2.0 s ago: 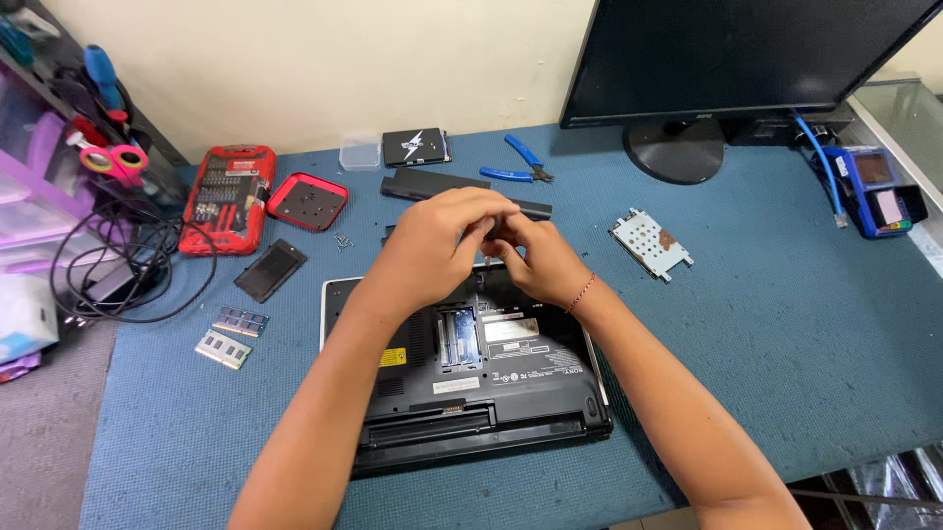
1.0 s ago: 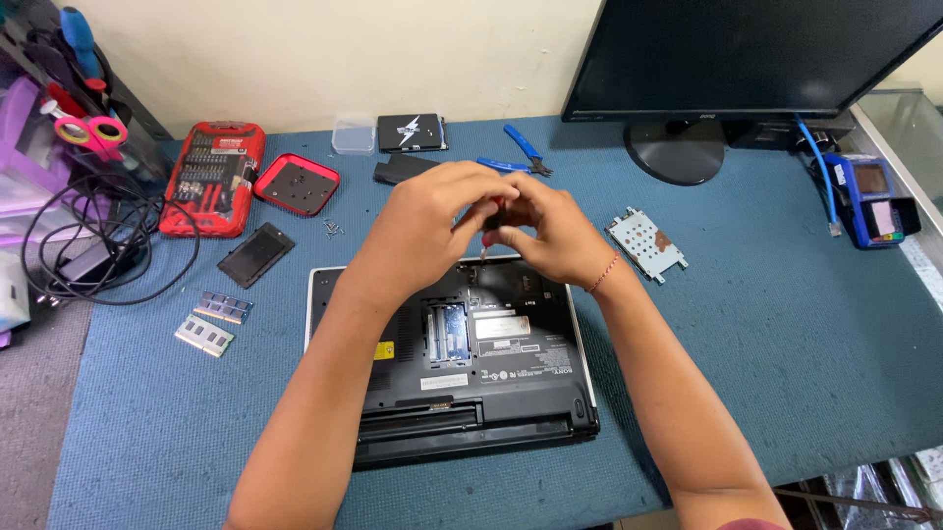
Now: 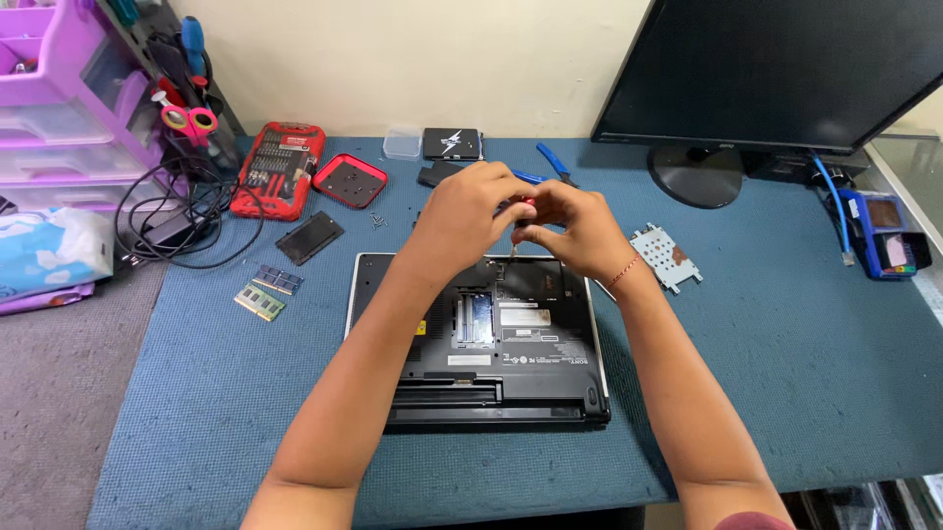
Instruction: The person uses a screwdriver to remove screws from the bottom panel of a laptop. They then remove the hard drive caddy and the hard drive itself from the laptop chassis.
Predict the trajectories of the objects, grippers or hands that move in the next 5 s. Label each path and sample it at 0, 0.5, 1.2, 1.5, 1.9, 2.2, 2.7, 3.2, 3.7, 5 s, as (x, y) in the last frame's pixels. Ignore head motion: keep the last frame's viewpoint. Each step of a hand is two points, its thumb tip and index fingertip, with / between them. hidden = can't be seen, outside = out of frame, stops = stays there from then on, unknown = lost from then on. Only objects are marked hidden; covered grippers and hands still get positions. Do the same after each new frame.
red and black screwdriver: (525, 216) (523, 217) (525, 206) (525, 212) (528, 206) (528, 199) (520, 207) (523, 205) (523, 209) (626, 146)
left hand: (531, 208)/(529, 200) (528, 200)/(544, 189) (557, 207)/(531, 188) (523, 193)/(555, 173) (534, 197)/(543, 185) (541, 197)/(547, 150) (520, 178)/(546, 158) (544, 193)/(545, 174) (529, 184)/(546, 181) (523, 206)/(531, 199)
right hand: (513, 238)/(517, 209) (524, 226)/(517, 206) (518, 224)/(521, 217) (533, 222)/(521, 201) (512, 230)/(517, 195) (518, 223)/(521, 200) (524, 223)/(508, 188) (507, 233)/(519, 215) (526, 222)/(512, 202) (617, 153)/(629, 119)

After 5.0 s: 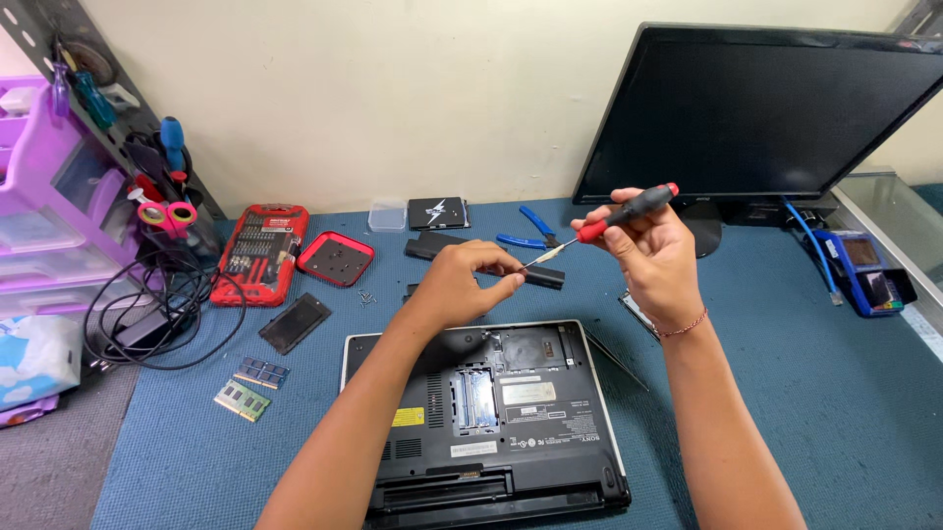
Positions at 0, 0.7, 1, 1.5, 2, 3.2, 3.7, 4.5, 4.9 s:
red and black screwdriver: (614, 219) (584, 232) (584, 235) (555, 294) (548, 326) (549, 334) (544, 336) (543, 333) (537, 340)
left hand: (516, 283)/(524, 275) (521, 267)/(521, 260) (525, 269)/(524, 261) (501, 345)/(501, 339) (473, 329)/(479, 329) (488, 333)/(489, 326) (487, 334)/(489, 330) (479, 338)/(484, 329) (482, 341)/(487, 331)
right hand: (606, 228)/(613, 193) (575, 239)/(593, 213) (577, 238)/(593, 214) (549, 301)/(554, 280) (543, 333)/(551, 312) (537, 337)/(563, 325) (531, 338)/(557, 324) (537, 343)/(548, 317) (522, 350)/(539, 328)

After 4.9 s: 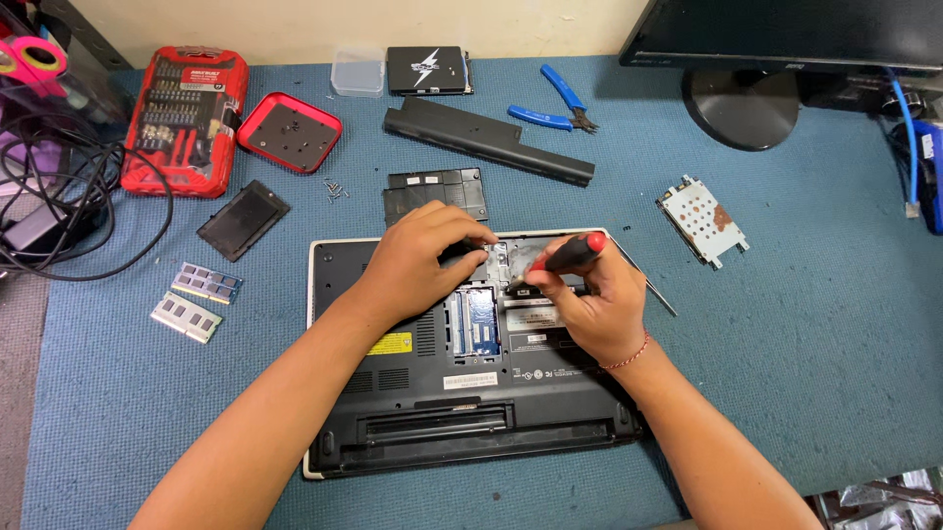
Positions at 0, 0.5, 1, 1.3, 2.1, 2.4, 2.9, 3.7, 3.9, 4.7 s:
red and black screwdriver: (557, 261) (543, 255) (548, 250) (544, 249) (535, 245) (540, 244) (541, 254) (530, 245) stops
left hand: (484, 255)/(491, 244) (491, 250)/(500, 240) (558, 256)/(588, 222) (553, 235)/(576, 222) (559, 244)/(544, 241) (584, 235)/(547, 232) (553, 245)/(588, 212) (581, 235)/(523, 236) (605, 246)/(524, 242) (568, 255)/(545, 234)
right hand: (536, 272)/(561, 245) (519, 263)/(532, 258) (524, 262)/(532, 262) (528, 257)/(524, 253) (530, 267)/(524, 276) (502, 277)/(533, 243) (518, 266)/(533, 230) (491, 299)/(517, 257) (520, 268)/(529, 242) (510, 295)/(530, 231)

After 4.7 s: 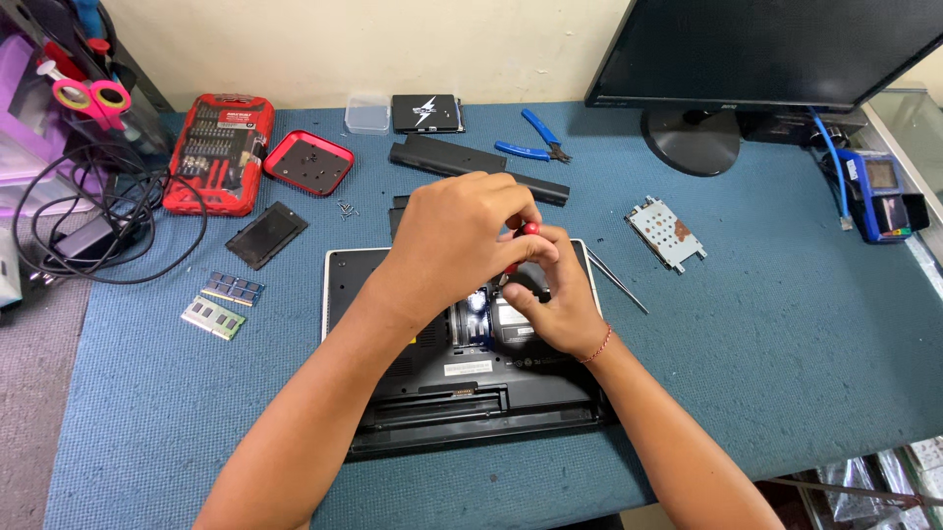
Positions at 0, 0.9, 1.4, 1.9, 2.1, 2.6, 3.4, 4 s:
red and black screwdriver: (520, 244) (526, 250) (527, 258) (522, 246) (530, 249) (616, 204) (609, 209) (612, 211)
left hand: (548, 242)/(530, 226) (536, 242)/(557, 235) (561, 244)/(529, 242) (567, 249)/(510, 231) (557, 218)/(500, 211) (486, 255)/(494, 247) (522, 239)/(522, 232) (538, 260)/(542, 231)
right hand: (503, 285)/(518, 233) (532, 259)/(525, 236) (501, 279)/(523, 267) (515, 270)/(516, 260) (524, 261)/(515, 243) (607, 217)/(622, 185) (604, 218)/(623, 194) (605, 218)/(624, 195)

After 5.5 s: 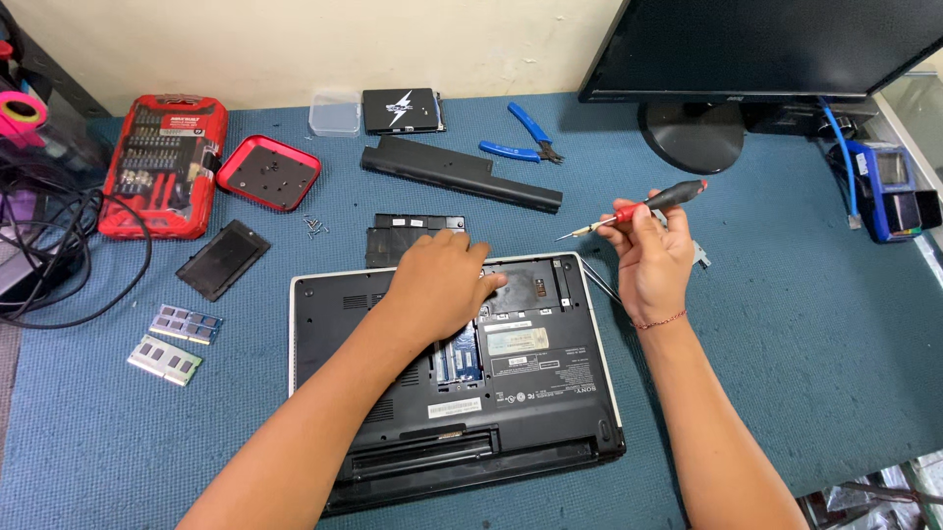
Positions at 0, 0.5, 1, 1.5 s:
red and black screwdriver: (645, 206) (669, 201) (683, 200) (670, 221)
left hand: (498, 278)/(480, 251) (513, 265)/(483, 262) (522, 269)/(483, 265) (504, 276)/(476, 266)
right hand: (645, 206)/(652, 193) (675, 200)/(678, 190) (690, 199)/(692, 192) (684, 209)/(668, 200)

